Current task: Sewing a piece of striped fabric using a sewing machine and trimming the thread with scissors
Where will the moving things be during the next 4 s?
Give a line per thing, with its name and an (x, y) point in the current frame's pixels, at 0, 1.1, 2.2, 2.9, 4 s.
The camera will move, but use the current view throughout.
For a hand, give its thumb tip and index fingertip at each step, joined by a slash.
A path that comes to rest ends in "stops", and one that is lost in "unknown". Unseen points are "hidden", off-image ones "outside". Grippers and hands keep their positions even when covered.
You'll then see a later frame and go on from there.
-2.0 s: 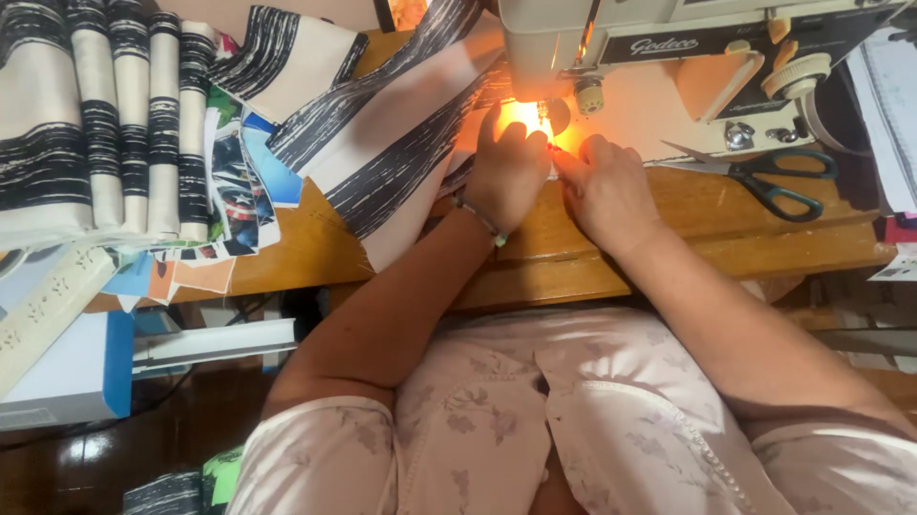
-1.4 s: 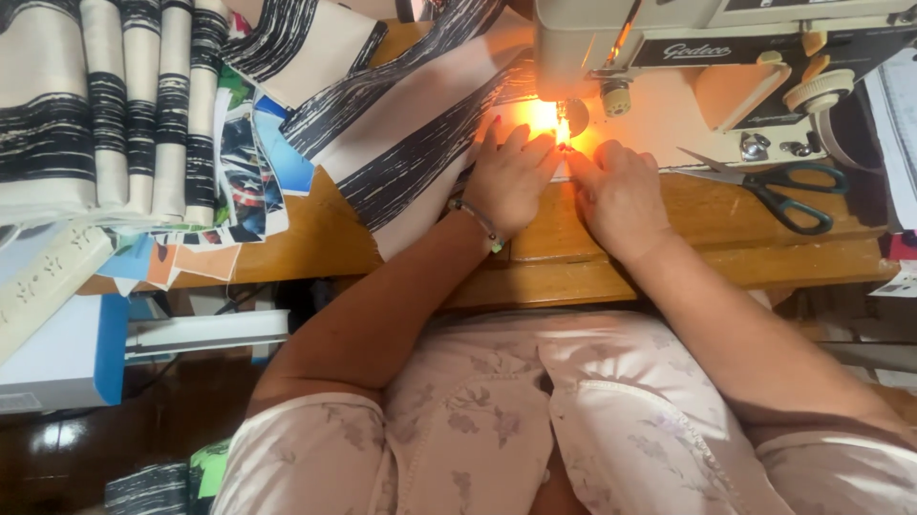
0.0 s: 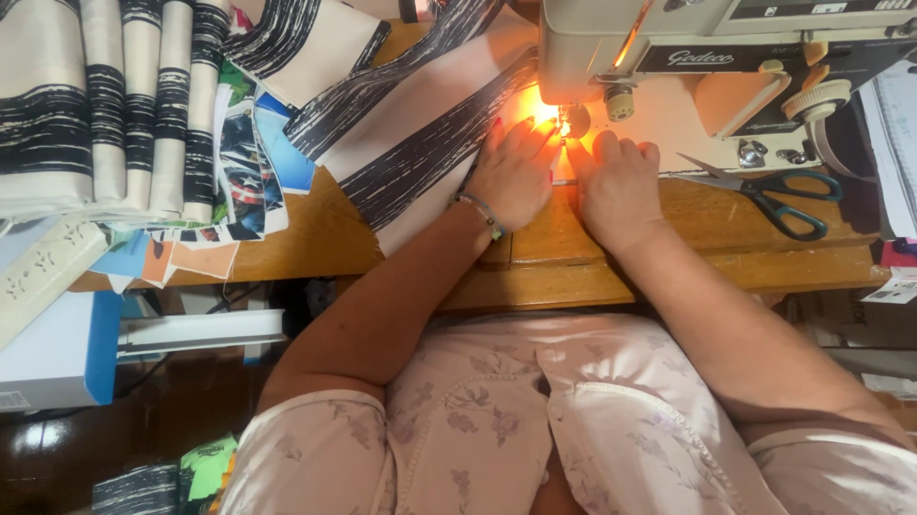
scissors with black and teal handles: (765, 190) (765, 190) (765, 190) (723, 193) (640, 173)
left hand: (549, 175)/(561, 141) (545, 151)/(558, 138) (556, 156)/(548, 154) (550, 145)/(546, 151) (546, 146)/(542, 158)
right hand: (579, 176)/(577, 157) (570, 162)/(570, 159) (571, 156)/(584, 155) (717, 194)/(709, 178) (598, 143)/(609, 160)

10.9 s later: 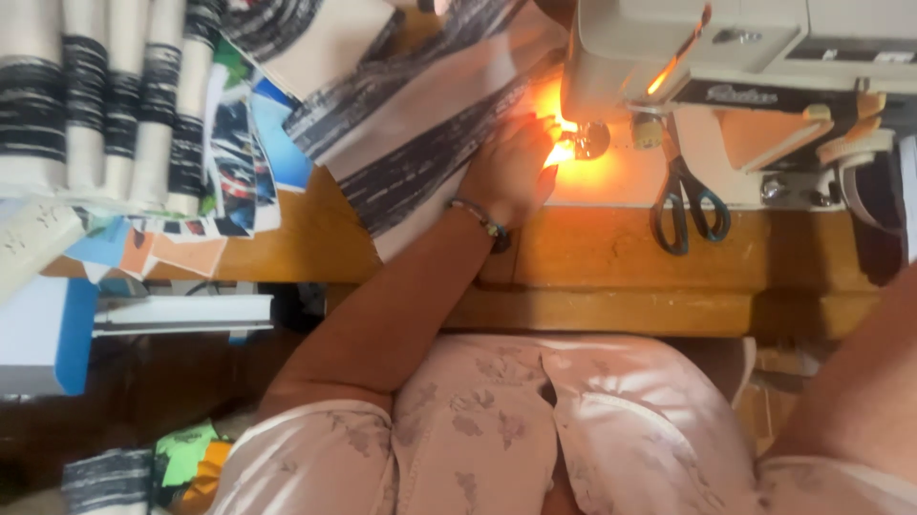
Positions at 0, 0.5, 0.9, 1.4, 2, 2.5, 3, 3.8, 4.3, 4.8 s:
black and white striped fabric piece: (430, 122) (421, 127) (413, 139) (423, 196) (498, 238) (491, 226) (487, 221) (495, 223) stops
scissors with black and teal handles: (682, 183) (724, 248) (808, 244) stops
left hand: (553, 169)/(554, 141) (485, 186)/(485, 181) (412, 269)/(419, 265) (478, 311)/(507, 294) (570, 185)/(563, 179) (602, 198)/(593, 171) (593, 208)/(588, 173) (592, 210)/(591, 169) (593, 203)/(591, 165) (583, 207)/(587, 166)
right hand: outside/(901, 210) (729, 288)/(717, 267) (684, 204)/(677, 187) (624, 106)/(619, 108) (605, 205)/(614, 206) (592, 215)/(595, 202) (648, 132)/(649, 141) unknown

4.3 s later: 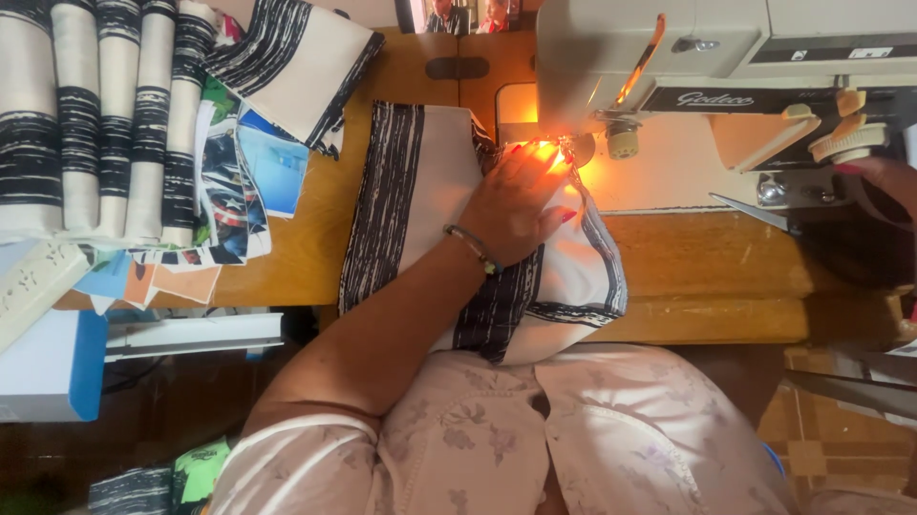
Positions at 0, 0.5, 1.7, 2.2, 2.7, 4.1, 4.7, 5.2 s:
black and white striped fabric piece: (477, 233) (476, 235) (461, 235) (458, 237) (456, 237) (460, 239) (453, 240) (448, 239)
left hand: (576, 205)/(570, 166) (567, 209)/(568, 168) (559, 201)/(552, 182) (567, 217)/(562, 191) (569, 226)/(575, 197) (562, 233)/(561, 184) (555, 239)/(563, 180) (551, 236)/(568, 196)

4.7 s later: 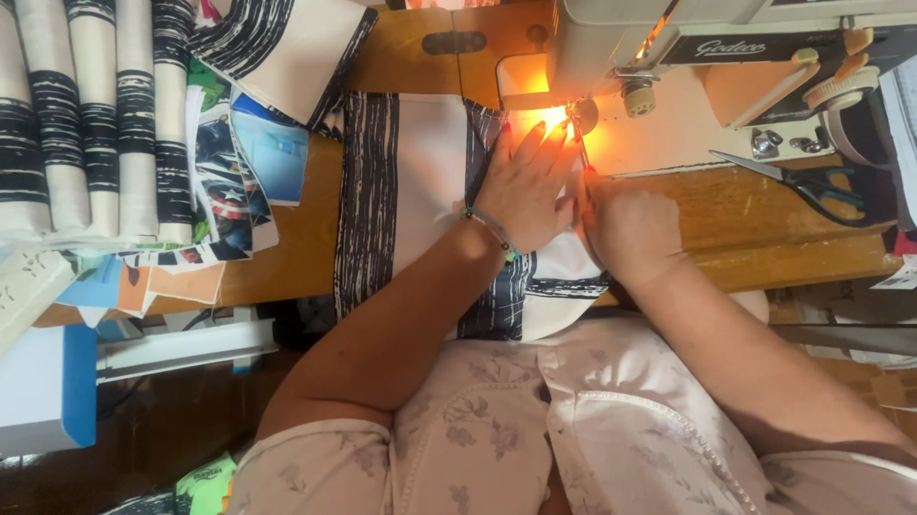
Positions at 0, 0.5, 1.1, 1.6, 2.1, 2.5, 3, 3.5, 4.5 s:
left hand: (570, 205)/(575, 145) (566, 203)/(581, 160) (565, 201)/(580, 161) (566, 197)/(574, 155) (563, 187)/(572, 148) (562, 179)/(575, 138) (564, 179)/(573, 137) (562, 187)/(563, 138) (558, 186)/(563, 138)
right hand: (582, 197)/(602, 208) (572, 195)/(595, 208) (576, 201)/(591, 206) (575, 197)/(590, 201) (573, 189)/(588, 198) (585, 175)/(582, 182) (582, 166)/(593, 188) (587, 176)/(599, 164) (708, 222)/(711, 220)

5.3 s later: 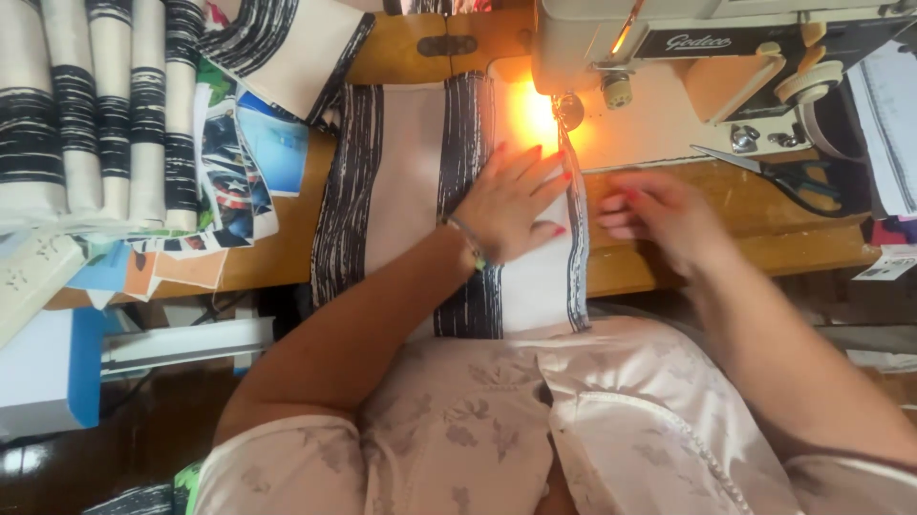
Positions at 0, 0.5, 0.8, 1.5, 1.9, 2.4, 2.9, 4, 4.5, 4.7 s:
black and white striped fabric piece: (451, 207) (482, 224) (499, 222) (485, 219) (480, 220) stops
left hand: (559, 230)/(568, 177) (554, 202)/(547, 157) (497, 237)/(477, 165) (570, 184)/(569, 143) (570, 185)/(565, 137) (572, 185)/(562, 139) (571, 187)/(569, 137) (568, 196)/(571, 155) (569, 197)/(568, 150) (568, 200)/(564, 147)
right hand: (629, 190)/(614, 185) (578, 183)/(588, 185) (612, 190)/(615, 171) (598, 164)/(598, 177) (596, 169)/(600, 166) (594, 175)/(592, 162) (591, 178)/(586, 163) (584, 180)/(580, 164) stops

